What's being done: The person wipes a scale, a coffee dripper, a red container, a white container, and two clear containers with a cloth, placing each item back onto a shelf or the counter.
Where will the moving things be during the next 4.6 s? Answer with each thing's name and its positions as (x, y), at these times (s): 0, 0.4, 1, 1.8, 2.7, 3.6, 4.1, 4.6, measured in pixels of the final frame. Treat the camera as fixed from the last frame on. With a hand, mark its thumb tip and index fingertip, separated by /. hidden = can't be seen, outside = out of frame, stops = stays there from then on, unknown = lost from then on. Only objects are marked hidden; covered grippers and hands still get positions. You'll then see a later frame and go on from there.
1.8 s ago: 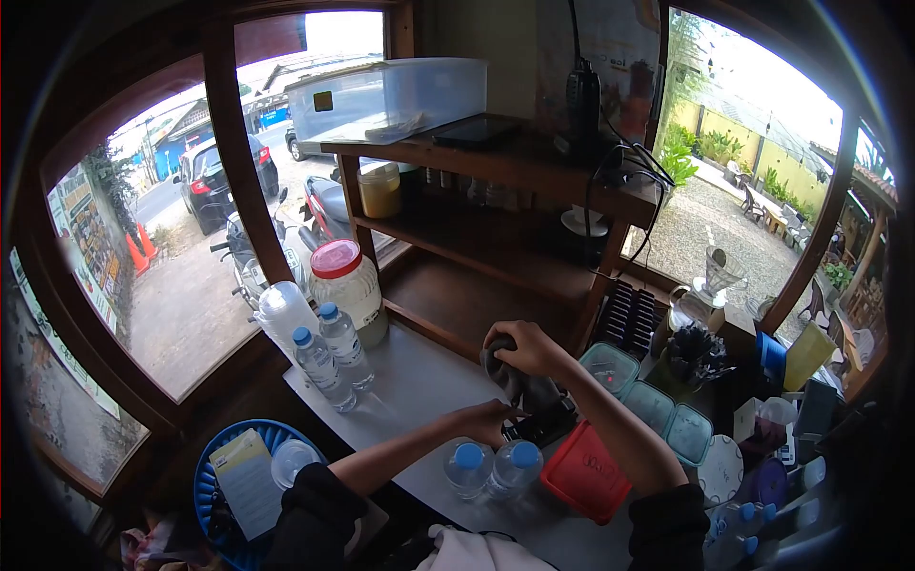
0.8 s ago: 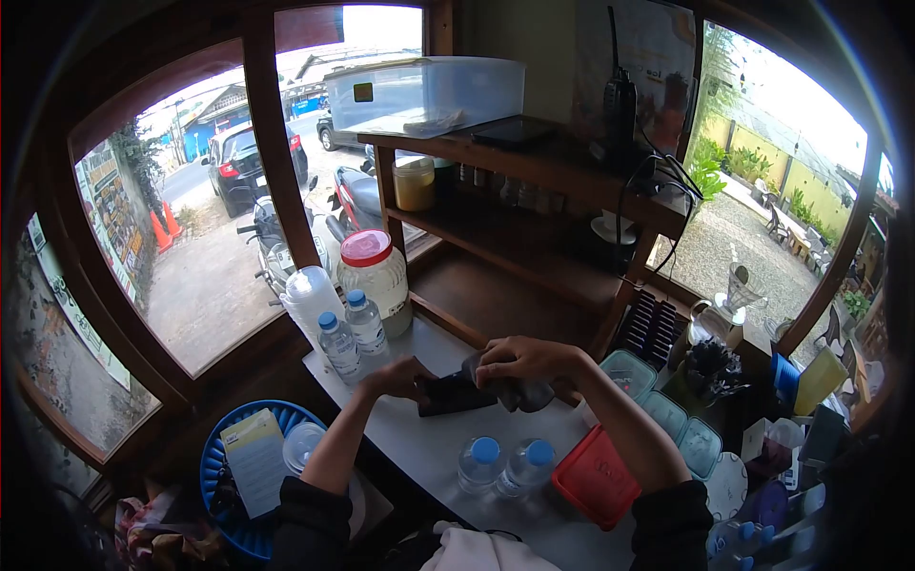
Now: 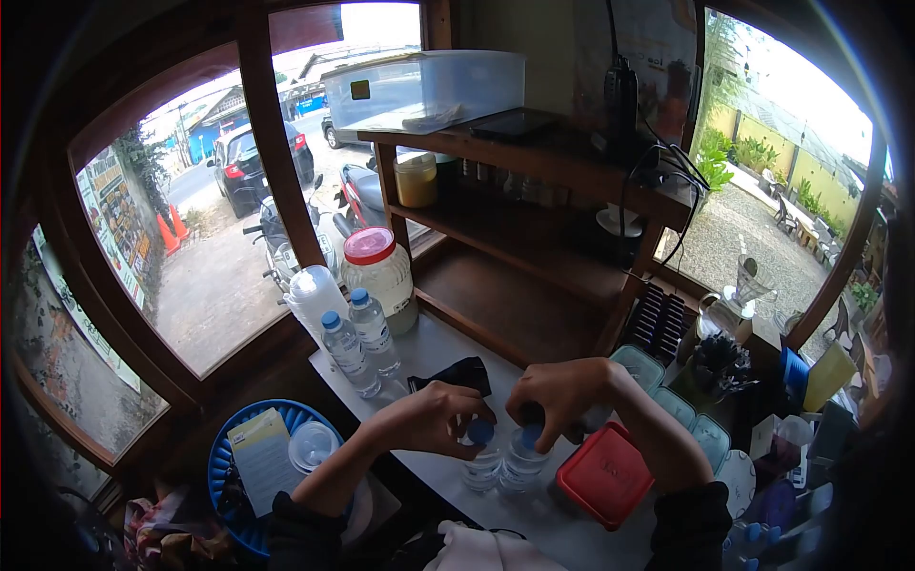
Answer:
dark gray cloth: (572, 420) (566, 397) (565, 361) (450, 260) (408, 414) (587, 455) (575, 451) (529, 431)
water bottle with blue cap: (480, 460) (470, 436) (491, 381) (490, 373) stops
water bottle with blue cap: (523, 460) (515, 428) (518, 353) (516, 339) stops
container with red lid: (605, 477) (605, 477) (605, 477) (605, 477) (605, 477) (605, 477) (604, 496) (526, 485)
left hand: (480, 454)/(486, 425) (471, 414)/(474, 391) (503, 364)/(498, 338) (461, 359)/(463, 332) (354, 353)/(321, 324) (559, 453)/(565, 443) (563, 448)/(567, 431) (476, 517)/(474, 419)
right hand: (542, 454)/(535, 428) (516, 409)/(518, 383) (520, 339)/(528, 317) (448, 229)/(430, 220) (399, 397)/(387, 387) (617, 446)/(607, 427) (604, 427)/(597, 415) (559, 394)/(559, 367)

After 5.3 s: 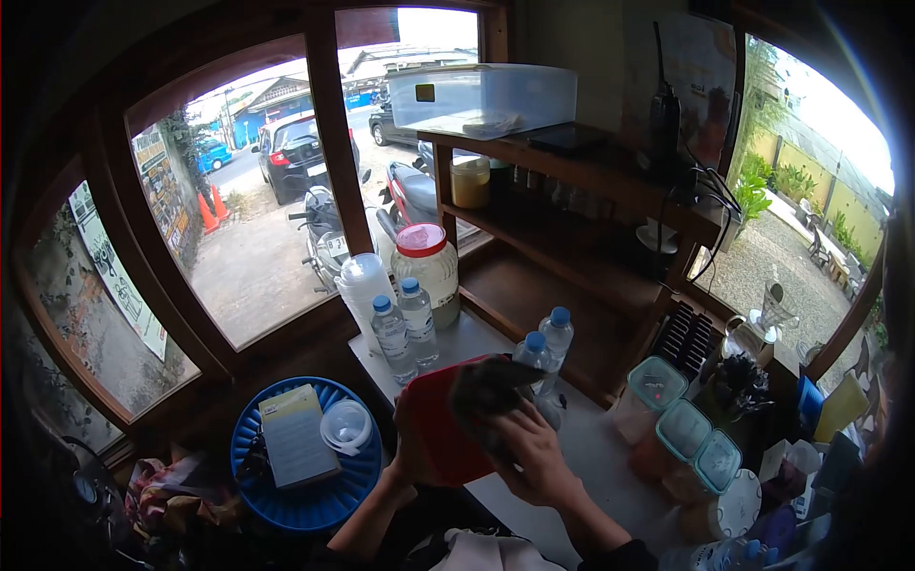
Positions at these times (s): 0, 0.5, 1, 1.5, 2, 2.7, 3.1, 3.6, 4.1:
dark gray cloth: (489, 400) (375, 351) (361, 342) (350, 350) (383, 331) (445, 341) (394, 395) (405, 376) (436, 350)
container with red lid: (450, 425) (373, 376) (352, 364) (352, 377) (334, 378) (338, 356) (341, 344) (338, 345) (369, 360)
left hand: (465, 471)/(406, 397) (417, 424)/(332, 357) (403, 421)/(337, 342) (397, 426)/(323, 348) (392, 425)/(301, 347) (385, 408)/(302, 338) (368, 359)/(303, 333) (352, 361)/(307, 336) (355, 371)/(365, 320)
right hand: (490, 460)/(482, 412) (391, 410)/(358, 381) (374, 422)/(350, 369) (358, 438)/(346, 383) (398, 391)/(388, 359) (458, 369)/(454, 355) (387, 448)/(387, 431) (395, 434)/(392, 414) (420, 360)/(438, 294)

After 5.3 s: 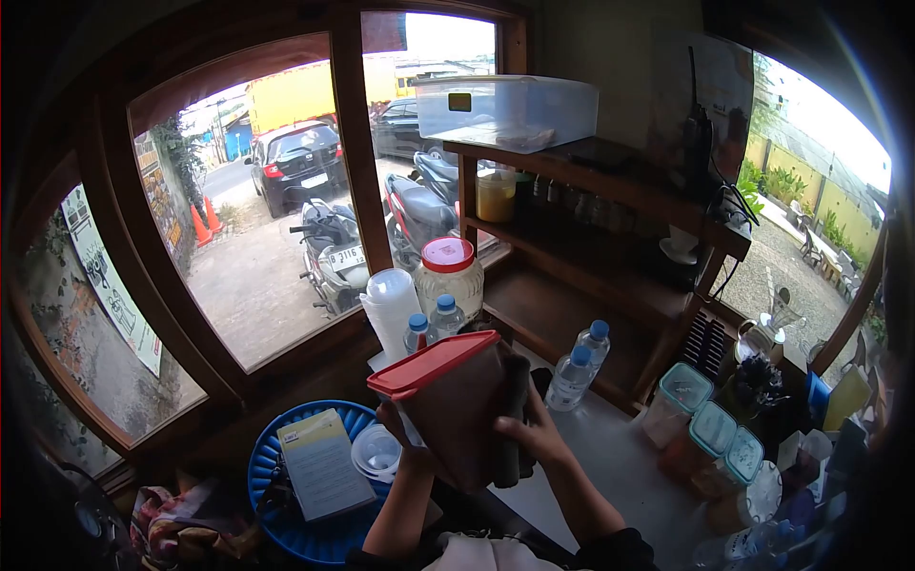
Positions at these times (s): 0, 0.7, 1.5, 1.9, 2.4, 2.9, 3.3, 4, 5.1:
dark gray cloth: (513, 414) (496, 433) (534, 354) (511, 375) (497, 394) (510, 456) (513, 453) (532, 430) (501, 375)
container with red lid: (450, 407) (443, 381) (446, 414) (446, 421) (408, 376) (426, 369) (434, 371) (499, 325) (520, 297)
left hand: (378, 390)/(412, 352) (431, 428)/(409, 376) (388, 420)/(422, 399) (385, 400)/(412, 386) (357, 386)/(380, 360) (419, 430)/(402, 387) (455, 422)/(395, 390) (520, 352)/(451, 308) (525, 322)/(494, 274)
right hand: (497, 420)/(502, 348) (457, 450)/(512, 378) (524, 327)/(523, 319) (497, 331)/(482, 336) (494, 382)/(483, 374) (517, 388)/(473, 383) (515, 393)/(474, 403) (497, 381)/(554, 300) (516, 337)/(545, 318)

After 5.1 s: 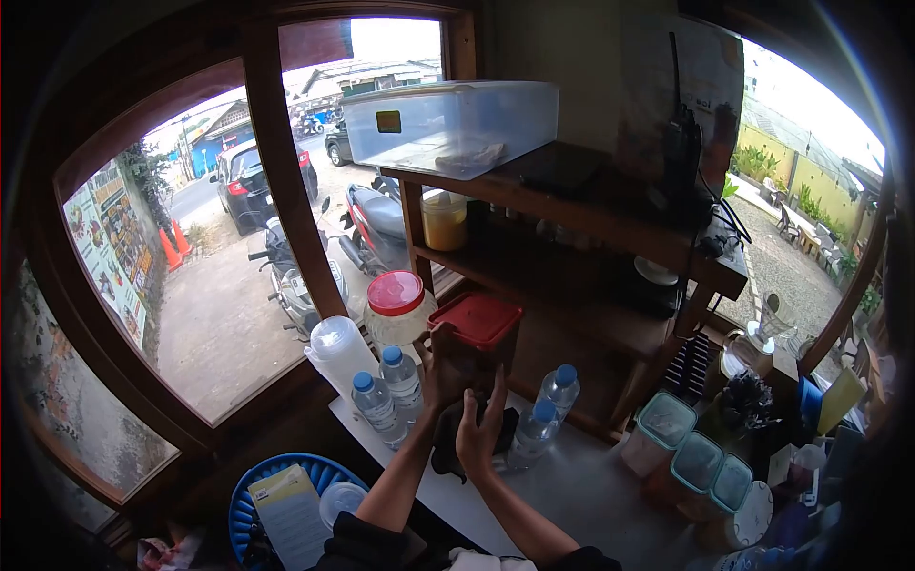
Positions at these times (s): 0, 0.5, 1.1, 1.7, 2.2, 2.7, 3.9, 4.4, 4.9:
dark gray cloth: (457, 435) (466, 422) (476, 393) (483, 380) (484, 376) (473, 406) (645, 499) (639, 504) (729, 463)
container with red lid: (475, 343) (486, 321) (475, 307) (473, 301) hidden hidden hidden hidden hidden
clear container with teal lid: (656, 433) (656, 433) (656, 433) (656, 433) hidden hidden (654, 430) (646, 430) (601, 463)
left hand: (483, 368)/(444, 320) (501, 337)/(462, 295) (494, 330)/(447, 294) (495, 304)/(458, 279) (477, 292)/(470, 286) (508, 321)/(479, 295) (645, 461)/(646, 416) (662, 459)/(652, 413) (616, 499)/(579, 422)
right hand: (470, 394)/(503, 369) (485, 375)/(501, 362) (491, 373)/(506, 362) (493, 373)/(504, 364) (487, 376)/(497, 366) (477, 377)/(483, 363) (670, 459)/(694, 425) (659, 469)/(675, 441) (743, 472)/(768, 444)

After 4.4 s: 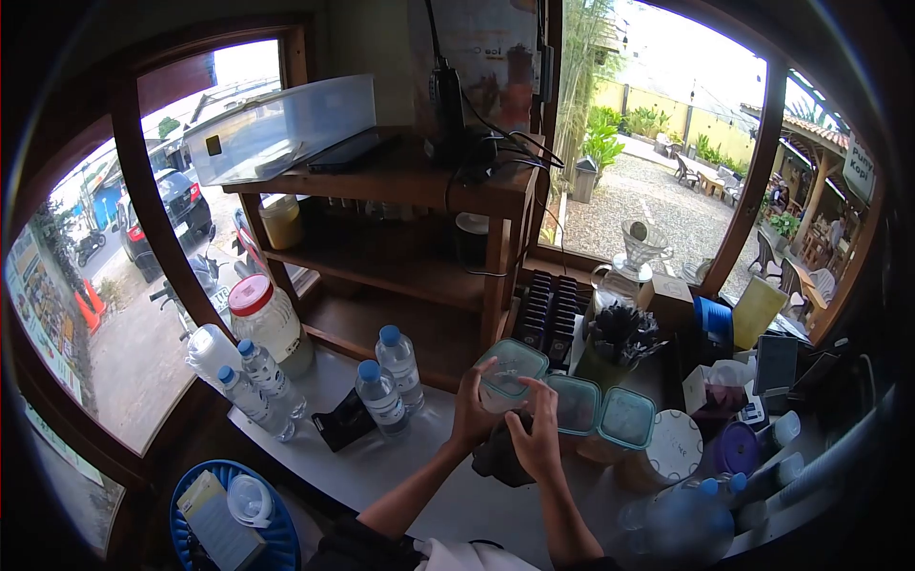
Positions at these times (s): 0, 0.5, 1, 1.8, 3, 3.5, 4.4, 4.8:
dark gray cloth: (500, 454) (569, 394) (388, 479) (398, 418) (250, 412) (237, 419) (270, 399) (251, 404)
clear container with teal lid: (508, 380) (440, 415) (344, 416) (378, 463) (292, 470) (282, 443) (297, 453) (272, 462)
left hand: (522, 404)/(494, 360) (423, 443)/(380, 371) (295, 434)/(281, 383) (305, 455)/(328, 406) (218, 466)/(245, 413) (290, 470)/(237, 417) (301, 494)/(220, 442) (231, 494)/(211, 425)
right hand: (511, 414)/(522, 382) (588, 401)/(622, 367) (413, 510)/(391, 502) (393, 446)/(395, 386) (262, 423)/(256, 409) (249, 423)/(247, 394) (273, 384)/(288, 397) (270, 458)/(271, 418)

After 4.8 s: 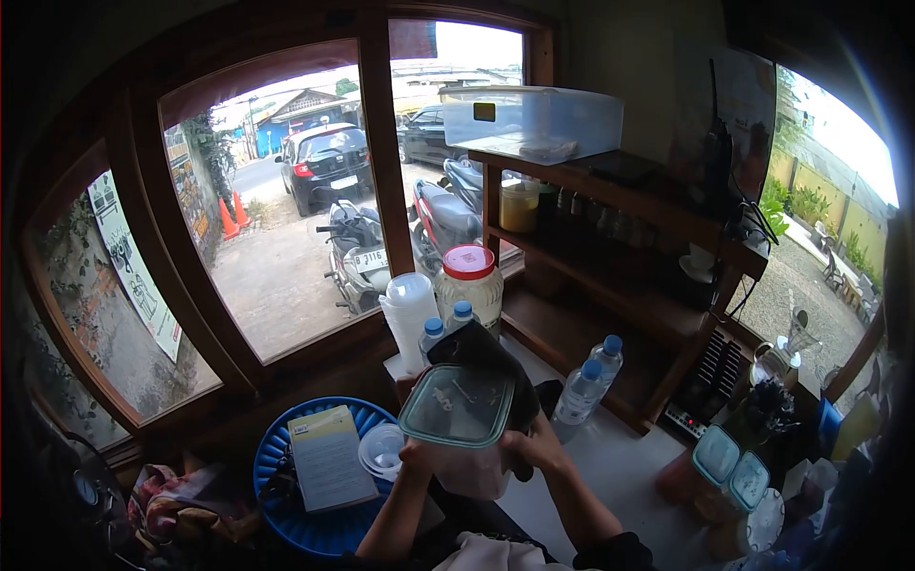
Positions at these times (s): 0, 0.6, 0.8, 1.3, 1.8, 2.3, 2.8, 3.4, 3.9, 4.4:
dark gray cloth: (493, 364) (523, 380) (477, 399) (491, 394) (485, 475) (500, 416) (460, 449) (472, 434) (438, 375) (458, 381)
clear container with teal lid: (463, 425) (465, 399) (430, 405) (429, 405) (444, 402) (435, 404) (392, 392) (355, 390) (386, 408) (372, 399)
left hand: (445, 447)/(437, 371) (483, 439)/(439, 377) (398, 416)/(419, 379) (368, 406)/(406, 366) (404, 431)/(422, 376) (396, 425)/(396, 372) (356, 432)/(359, 380) (312, 438)/(316, 382) (349, 443)/(355, 381) (304, 429)/(330, 373)
right hand: (504, 422)/(498, 384) (471, 437)/(498, 406) (473, 454)/(476, 411) (490, 414)/(480, 404) (519, 404)/(487, 402) (532, 387)/(481, 387) (484, 378)/(433, 392) (488, 390)/(466, 396) (430, 393)/(429, 404) (462, 409)/(441, 394)

